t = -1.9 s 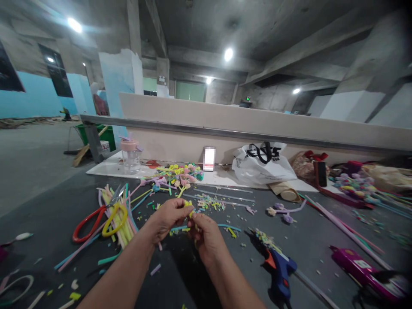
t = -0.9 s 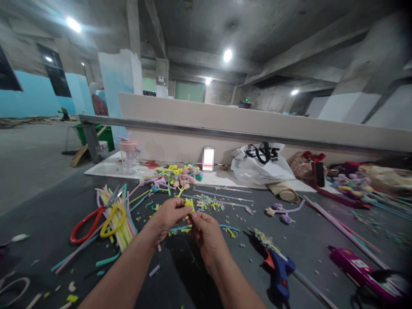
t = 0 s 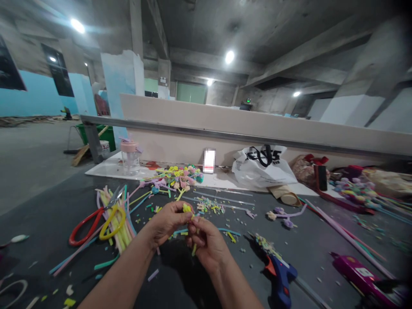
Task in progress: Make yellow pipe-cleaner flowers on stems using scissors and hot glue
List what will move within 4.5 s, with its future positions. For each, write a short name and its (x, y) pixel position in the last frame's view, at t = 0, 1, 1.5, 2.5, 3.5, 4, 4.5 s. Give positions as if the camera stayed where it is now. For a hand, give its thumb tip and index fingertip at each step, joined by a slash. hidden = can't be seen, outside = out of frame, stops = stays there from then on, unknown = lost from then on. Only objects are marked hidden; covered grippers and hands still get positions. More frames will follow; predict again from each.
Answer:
yellow pipe-cleaner flower on stem: (189, 211) (189, 211) (193, 211) (196, 208) (198, 219) (202, 215) (203, 214)
left hand: (194, 215)/(192, 215) (195, 212)/(193, 218) (197, 216)/(198, 216) (200, 213)/(199, 222) (200, 213)/(199, 223) (202, 219)/(204, 226) (203, 219)/(203, 229)
right hand: (193, 218)/(193, 223) (192, 218)/(196, 228) (197, 215)/(198, 223) (199, 213)/(196, 219) (204, 209)/(202, 210) (204, 208)/(204, 213) (204, 208)/(203, 214)

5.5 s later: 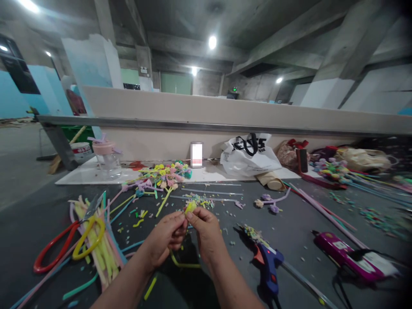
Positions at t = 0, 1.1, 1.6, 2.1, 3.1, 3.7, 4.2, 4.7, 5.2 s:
yellow pipe-cleaner flower on stem: (189, 210) (191, 215) (189, 216) (185, 214) (185, 218) (186, 211) stops
right hand: (187, 213)/(188, 222) (200, 204)/(192, 201) (195, 207)/(191, 205) (189, 209)/(189, 210) (187, 213)/(187, 218) (187, 212)/(188, 202) (191, 211)/(190, 210) (189, 212)/(188, 211) (193, 209)/(190, 203)

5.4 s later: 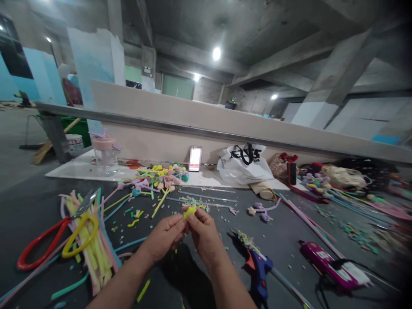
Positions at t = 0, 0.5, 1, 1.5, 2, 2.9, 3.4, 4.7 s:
yellow pipe-cleaner flower on stem: (188, 215) (190, 215) (188, 215) (176, 209) (164, 204) (181, 209) (186, 213) (190, 217)
blue hot glue gun: (257, 261) (257, 261) (257, 261) (257, 261) (257, 261) (255, 258) (254, 259) (223, 249)
left hand: (187, 219)/(183, 234) (189, 218)/(186, 229) (190, 223)/(186, 235) (175, 210)/(179, 221) (166, 209)/(169, 215) (184, 221)/(186, 225) (192, 223)/(186, 234) (195, 230)/(187, 241)
right hand: (189, 215)/(186, 210) (189, 216)/(188, 218) (192, 212)/(188, 216) (187, 217)/(189, 204) (190, 238)/(187, 225) (257, 269)/(256, 278) (248, 275)/(241, 261) (215, 263)/(210, 251)

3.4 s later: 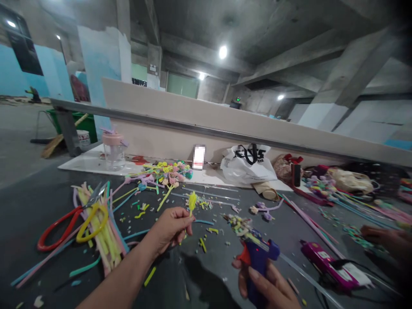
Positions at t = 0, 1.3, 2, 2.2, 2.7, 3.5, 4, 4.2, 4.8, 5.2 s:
yellow pipe-cleaner flower on stem: (192, 207) (195, 211) (195, 212) (195, 211) (195, 210) (198, 214) (197, 212) (195, 211) (195, 215) (196, 216)
blue hot glue gun: (256, 251) (226, 241) (233, 241) (232, 242) (239, 242) (234, 242) (247, 245) (254, 251) (256, 262) (256, 262)
left hand: (197, 216)/(191, 226) (200, 223)/(192, 232) (201, 222)/(193, 233) (200, 221)/(193, 231) (197, 220)/(193, 229) (200, 224)/(194, 234) (198, 222)/(195, 229) (196, 221)/(196, 227) (194, 226)/(195, 233) (195, 228)/(195, 235)
right hand: (250, 265)/(243, 253) (219, 254)/(214, 243) (224, 252)/(219, 247) (224, 254)/(219, 243) (231, 253)/(224, 246) (225, 254)/(220, 248) (235, 257)/(227, 253) (252, 258)/(240, 252) (260, 258)/(255, 272) (258, 260)/(251, 267)

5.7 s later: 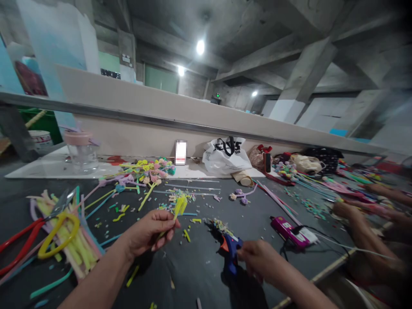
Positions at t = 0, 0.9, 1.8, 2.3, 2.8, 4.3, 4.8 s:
yellow pipe-cleaner flower on stem: (178, 209) (184, 218) (182, 216) (182, 216) (167, 197) (157, 196) (162, 202)
left hand: (177, 221)/(179, 229) (181, 230)/(183, 238) (178, 229)/(180, 236) (177, 224)/(177, 234) (163, 208)/(164, 213) (154, 205)/(155, 214) (156, 212)/(158, 221)
right hand: (232, 251)/(241, 261) (189, 215)/(192, 216) (188, 213)/(190, 201) (189, 212)/(189, 199) (202, 184)/(208, 180) (177, 196)/(181, 184) (171, 197)/(175, 186)

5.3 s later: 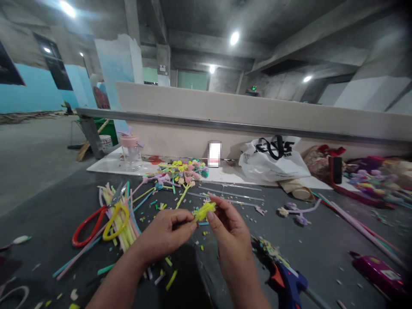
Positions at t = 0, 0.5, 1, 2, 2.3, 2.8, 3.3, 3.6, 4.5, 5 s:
left hand: (195, 224)/(194, 236) (196, 222)/(197, 220) (194, 219)/(194, 226) (194, 221)/(197, 214) (196, 221)/(198, 213) (193, 218)/(194, 216) (197, 218)/(195, 216) (195, 224)/(197, 215) (190, 213)/(187, 213) (200, 220)/(194, 215)
right hand: (209, 212)/(212, 198) (205, 213)/(209, 201) (206, 213)/(207, 202) (209, 211)/(209, 201) (209, 211)/(209, 203) (208, 211)/(209, 204) (203, 213)/(208, 205) (204, 214)/(209, 206) (206, 217)/(207, 201) (204, 215)/(205, 207)

